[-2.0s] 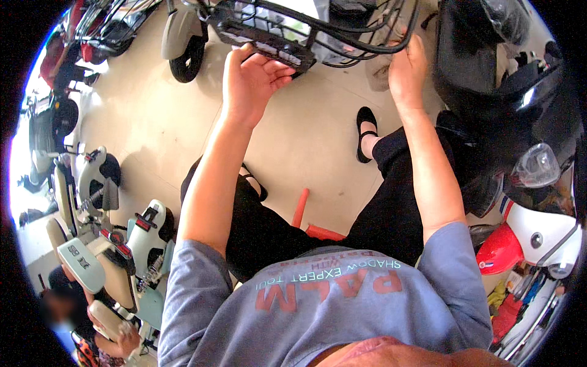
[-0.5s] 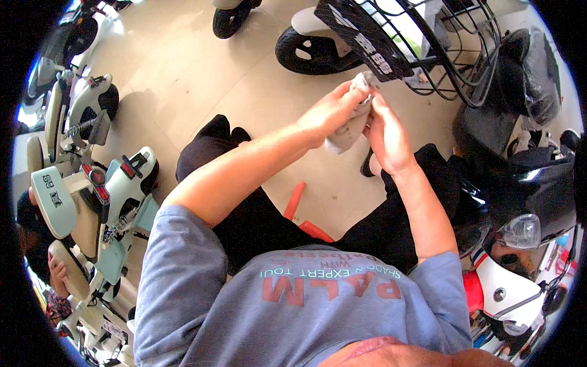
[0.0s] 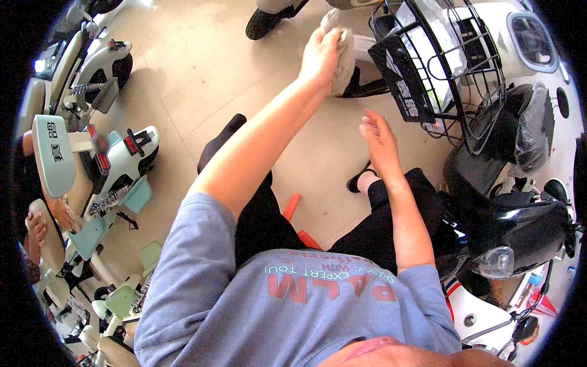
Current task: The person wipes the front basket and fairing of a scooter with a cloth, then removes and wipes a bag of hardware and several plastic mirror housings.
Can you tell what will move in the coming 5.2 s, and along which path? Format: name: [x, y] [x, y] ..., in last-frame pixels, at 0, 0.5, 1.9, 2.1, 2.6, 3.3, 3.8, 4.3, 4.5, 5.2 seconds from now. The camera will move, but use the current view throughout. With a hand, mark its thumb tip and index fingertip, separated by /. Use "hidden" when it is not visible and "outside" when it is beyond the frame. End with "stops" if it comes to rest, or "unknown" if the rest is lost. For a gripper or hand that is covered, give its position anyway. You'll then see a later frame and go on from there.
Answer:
beige cleaning cloth: [341, 57] [351, 70] [362, 47] [353, 65] [300, 58] [293, 16] [305, 93] [301, 98] [299, 86] [347, 4]
red stool: [295, 220] [295, 220] [295, 220] [295, 220] [289, 212] [278, 171] [290, 163] stops
left hand: [338, 33]/[346, 33] [355, 64]/[357, 60] [363, 44]/[372, 36] [354, 57]/[364, 53] [285, 37]/[299, 38] [285, 6]/[293, 12] [300, 64]/[316, 75] [299, 73]/[316, 78] [295, 59]/[315, 63] outside/[361, 4]
right hand: [363, 127]/[367, 111] [329, 122]/[327, 108] [314, 174]/[314, 164] [305, 200]/[308, 194] [309, 220]/[313, 219] [289, 193]/[290, 196] [294, 155]/[294, 150] [309, 162]/[306, 154] [330, 142]/[329, 133] [469, 142]/[466, 135]

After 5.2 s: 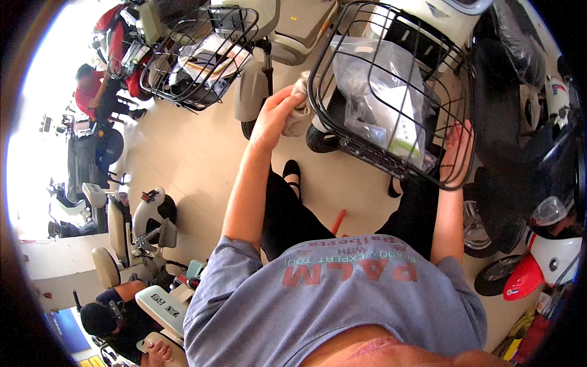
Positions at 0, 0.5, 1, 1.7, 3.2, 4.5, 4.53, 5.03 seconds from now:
beige cleaning cloth: [298, 106] [316, 88] [317, 96] [350, 61] [365, 98] [333, 99] [332, 100] [318, 103]
left hand: [298, 98]/[307, 92] [333, 68]/[335, 72] [321, 102]/[325, 94] [346, 46]/[353, 44] [359, 64]/[370, 73] [327, 87]/[340, 79] [327, 89]/[341, 82] [312, 74]/[329, 72]
right hand: [469, 132]/[464, 120] [463, 104]/[444, 94] [459, 108]/[439, 100] [466, 132]/[447, 126] [451, 123]/[433, 120] [433, 97]/[416, 95] [434, 98]/[417, 95] [519, 141]/[508, 124]

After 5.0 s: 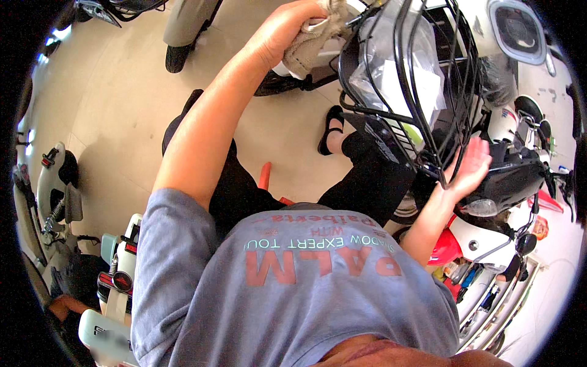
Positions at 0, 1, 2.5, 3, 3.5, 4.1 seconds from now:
beige cleaning cloth: [314, 41] [322, 54] [318, 43] [328, 35] [325, 35] [322, 37]
black wire basket lid: [440, 83] [441, 83] hidden hidden [515, 49] [524, 60]
left hand: [328, 5]/[345, 12] [352, 36]/[346, 30] [350, 35]/[342, 28] [349, 35]/[341, 28] [340, 35]/[338, 27] [348, 33]/[336, 31]
right hand: [489, 159]/[482, 139] [421, 140]/[447, 112] unknown

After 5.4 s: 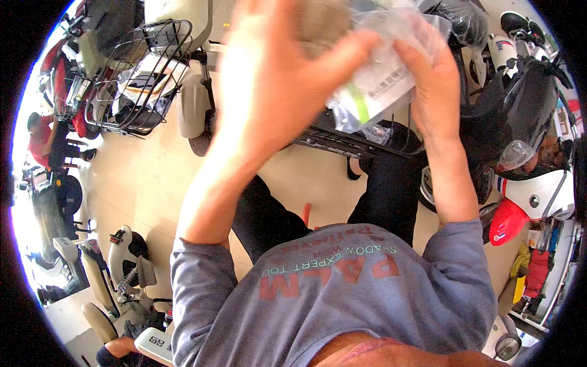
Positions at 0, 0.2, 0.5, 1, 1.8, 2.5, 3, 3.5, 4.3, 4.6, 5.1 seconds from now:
beige cleaning cloth: [321, 26] [340, 27] [295, 40] [299, 34] [418, 208] [392, 195] [371, 185] [392, 185] [393, 192] [362, 213] [404, 229]
small zip bag of hardware: [404, 41] [388, 40] [399, 61] [419, 85] [442, 169] [380, 215] [364, 208] [371, 207] [367, 226] [363, 217] [353, 198]
large clear bag with white and green booklet: [371, 83] [371, 80] [368, 77] [348, 94] stops
left hand: [343, 34]/outside [348, 46]/[325, 9] [307, 49]/[291, 21] [319, 40]/[298, 20] [397, 229]/[429, 205] [363, 198]/[377, 170] [350, 212]/[371, 174] [352, 198]/[377, 176] [367, 182]/[391, 178] [357, 171]/[381, 153] [331, 163]/[362, 138]
right hand: [402, 42]/[404, 19] [393, 45]/[388, 26] [411, 62]/[407, 46] [423, 92]/[416, 68] [467, 162]/[438, 129] [370, 234]/[392, 169] [353, 242]/[401, 177] [404, 202]/[419, 171] [403, 189]/[400, 163] [374, 233]/[380, 205] [407, 241]/[409, 227]

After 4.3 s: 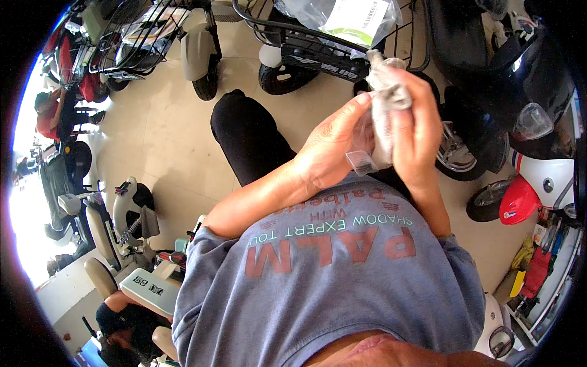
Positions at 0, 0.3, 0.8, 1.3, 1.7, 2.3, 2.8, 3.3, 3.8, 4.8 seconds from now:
beige cleaning cloth: [389, 106] [352, 123] [404, 152] [399, 152] [402, 149] [401, 152] [410, 141] [397, 142] [399, 148] [391, 133]
small zip bag of hardware: [361, 147] [355, 132] [340, 102] [366, 120] [365, 135] [367, 145] [378, 133] [372, 136] [370, 136] [357, 137]
left hand: [358, 92]/[390, 98] [347, 79]/[376, 68] [312, 59]/[347, 39] [325, 88]/[346, 78] [368, 138]/[369, 126] [363, 142]/[363, 135] [355, 136]/[349, 132] [349, 135]/[349, 128] [344, 128]/[344, 122] [354, 132]/[355, 127]
right hand: [401, 103]/[395, 74] [368, 153]/[370, 111] [407, 166]/[409, 151] [399, 132]/[400, 129] [396, 135]/[397, 132] [391, 146]/[395, 142] [410, 133]/[410, 133] [390, 138]/[390, 131] [391, 141]/[388, 132] [380, 139]/[388, 134]

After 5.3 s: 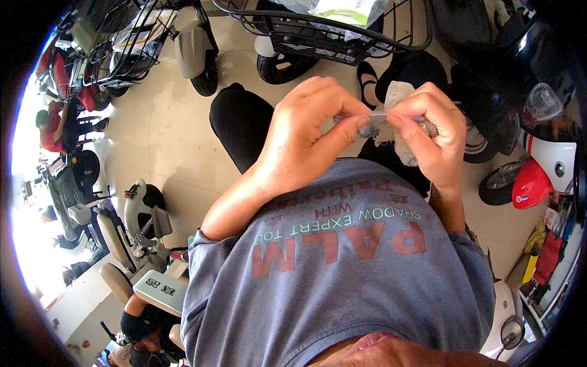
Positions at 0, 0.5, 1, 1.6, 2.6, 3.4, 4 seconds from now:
beige cleaning cloth: [404, 127] [412, 131] [470, 103] hidden hidden outside outside
small zip bag of hardware: [374, 124] [380, 132] [365, 36] outside outside outside outside
large clear bag with white and green booklet: [336, 11] [336, 11] [336, 11] outside hidden outside [317, 7]
left hand: [358, 121]/[357, 118] [354, 129]/[353, 124] outside outside outside outside outside
right hand: [391, 120]/[396, 117] [403, 131]/[405, 127] [458, 92]/[443, 39] [391, 7]/outside unknown

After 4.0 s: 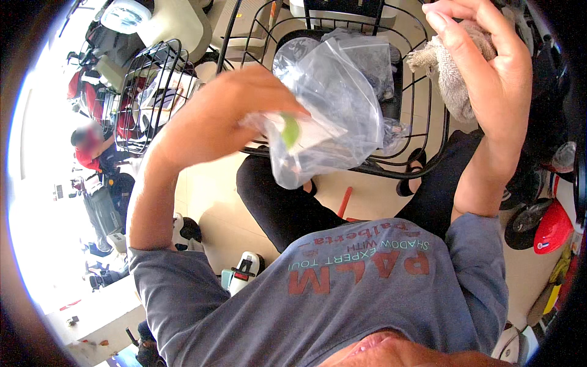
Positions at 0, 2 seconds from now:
beige cleaning cloth: [456, 72] [498, 81]
large clear bag with white and green booklet: [321, 115] [306, 101]
plastic-wrapped black mirror with stem: [307, 62] [321, 20]
left hand: [259, 117]/[294, 109] outside
right hand: [440, 19]/outside [514, 19]/[503, 2]

